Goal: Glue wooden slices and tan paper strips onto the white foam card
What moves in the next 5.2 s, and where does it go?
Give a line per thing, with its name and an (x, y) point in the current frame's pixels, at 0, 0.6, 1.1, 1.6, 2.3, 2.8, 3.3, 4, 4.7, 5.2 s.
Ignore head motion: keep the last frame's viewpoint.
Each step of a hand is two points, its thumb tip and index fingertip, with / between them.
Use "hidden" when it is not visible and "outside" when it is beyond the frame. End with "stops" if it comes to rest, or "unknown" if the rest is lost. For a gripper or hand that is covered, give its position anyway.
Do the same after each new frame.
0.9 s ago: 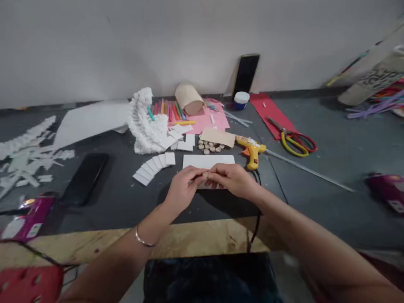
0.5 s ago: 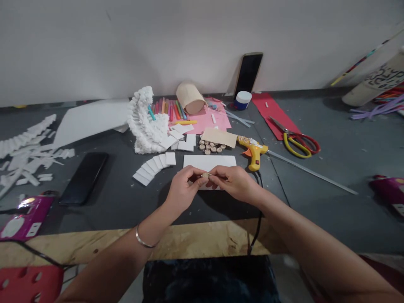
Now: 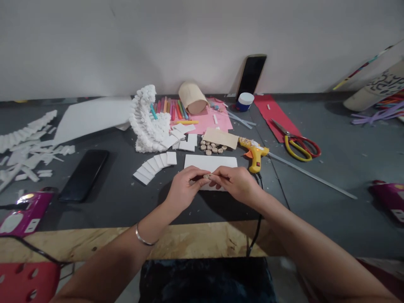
yellow hot glue gun: (255, 151) (255, 151) (255, 151) (255, 151) (277, 138) (265, 152) (248, 173) (239, 180) stops
small round wooden slice: (208, 177) (207, 177) (210, 176) (200, 167) (226, 162) (211, 161) stops
left hand: (209, 178)/(210, 175) (212, 181)/(213, 174) (208, 177)/(207, 172) (201, 169)/(201, 166) (229, 164)/(226, 160) (215, 163)/(212, 160) (211, 161)/(208, 159) (212, 163)/(210, 161) stops
right hand: (210, 177)/(212, 183) (211, 178)/(212, 186) (213, 175)/(213, 181) (288, 148)/(291, 158) (264, 150)/(266, 149) unknown

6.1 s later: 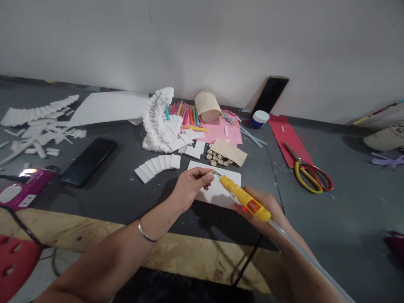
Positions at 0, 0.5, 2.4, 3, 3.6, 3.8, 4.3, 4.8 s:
yellow hot glue gun: (245, 198) (244, 199) (281, 169) stops
small round wooden slice: (213, 173) (213, 172) (212, 180) (212, 181) (213, 181) (213, 181) (212, 180) (221, 182)
left hand: (217, 174)/(214, 173) (217, 175)/(214, 173) (224, 185)/(212, 179) (224, 185)/(211, 180) (225, 185)/(211, 181) (224, 185)/(212, 181) (223, 185)/(211, 180) (228, 190)/(219, 178)
right hand: (231, 203)/(242, 207) (231, 204)/(245, 207) (292, 180)/(291, 173) (247, 171)/(246, 161) (252, 172)/(247, 164) stops

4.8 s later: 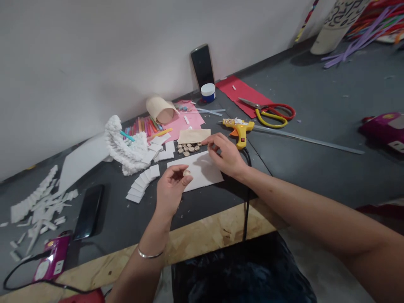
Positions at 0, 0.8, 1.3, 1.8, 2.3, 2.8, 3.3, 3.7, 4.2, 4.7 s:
tan paper strip: (194, 136) (194, 136) (194, 136) (194, 136) (194, 136) (194, 136) (194, 136) (190, 137) (190, 161) (195, 171)
small round wooden slice: (187, 173) (167, 211) (167, 213) (166, 212) (165, 209) (164, 206) hidden hidden hidden hidden
left hand: (193, 176)/(186, 170) (168, 214)/(168, 212) (166, 212)/(168, 212) (166, 212)/(168, 211) (165, 211)/(168, 209) (162, 209)/(165, 206) (177, 147)/(177, 148) (170, 141)/(173, 140) (191, 166)/(189, 152) (186, 178)/(188, 178)
right hand: (213, 149)/(202, 147) (214, 150)/(206, 148) (213, 151)/(205, 151) (213, 151)/(206, 151) (213, 154)/(205, 154) (212, 153)/(203, 152) (214, 143)/(206, 141) (203, 152)/(200, 146) (197, 163)/(192, 165) (205, 171)/(203, 172)

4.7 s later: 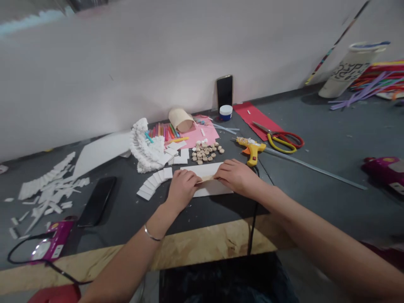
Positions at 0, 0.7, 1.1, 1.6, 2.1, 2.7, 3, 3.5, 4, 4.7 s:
tan paper strip: (207, 178) (205, 184) (204, 183) (204, 183) (207, 183) (203, 190) (205, 188) (207, 189) (210, 188) (208, 194)
left hand: (199, 182)/(201, 183) (194, 190)/(194, 192) (193, 187)/(190, 191) (194, 187)/(188, 193) (195, 191)/(204, 186) (202, 194)/(206, 192) (201, 195)/(207, 190) (199, 198)/(202, 190) (211, 203)/(204, 185) (204, 196)/(202, 194)
right hand: (218, 178)/(216, 180) (223, 183)/(222, 185) (221, 180)/(226, 184) (221, 179)/(230, 183) (221, 180)/(224, 176) (209, 213)/(202, 185) (213, 215)/(212, 186) (221, 208)/(222, 186) (223, 204)/(222, 185) (214, 192)/(217, 191)

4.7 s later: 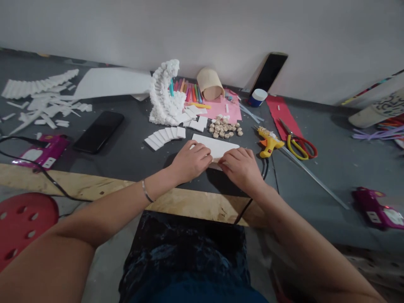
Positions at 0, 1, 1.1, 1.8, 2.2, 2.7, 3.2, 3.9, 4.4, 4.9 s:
left hand: (211, 162)/(208, 160) (203, 157)/(206, 159) (203, 157)/(203, 159) (200, 154)/(200, 156) (201, 155)/(200, 156) (203, 153)/(198, 157) (201, 152)/(197, 156) (200, 153)/(195, 156) (201, 152)/(195, 154) (202, 149)/(208, 153)
right hand: (221, 163)/(223, 163) (227, 163)/(224, 163) (227, 163)/(225, 164) (229, 159)/(227, 159) (228, 160)/(226, 160) (231, 158)/(231, 160) (230, 158)/(232, 161) (229, 159)/(235, 163) (229, 159)/(234, 162) (232, 158)/(232, 158)

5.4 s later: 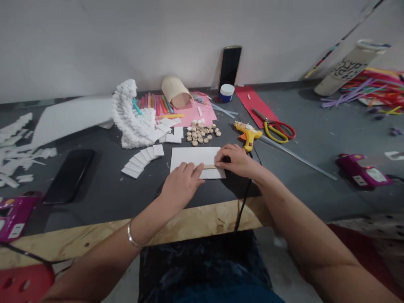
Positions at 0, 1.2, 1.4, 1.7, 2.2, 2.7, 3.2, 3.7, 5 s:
tan paper strip: (206, 167) (199, 171) (201, 170) (202, 168) (200, 170) (198, 176) (196, 179) (195, 175) (196, 168)
left hand: (200, 181)/(201, 168) (190, 179)/(193, 170) (197, 176)/(200, 173) (197, 171)/(194, 172) (197, 169)/(196, 169) (192, 173)/(197, 174) (191, 178)/(191, 180) (187, 175)/(189, 176) (185, 168)/(192, 168)
right hand: (217, 164)/(218, 163) (202, 194)/(207, 168) (205, 190)/(207, 167) (212, 177)/(207, 168) (205, 172)/(205, 170) (205, 172)/(208, 176) (203, 177)/(206, 178) (204, 174)/(204, 175) (210, 167)/(202, 169)

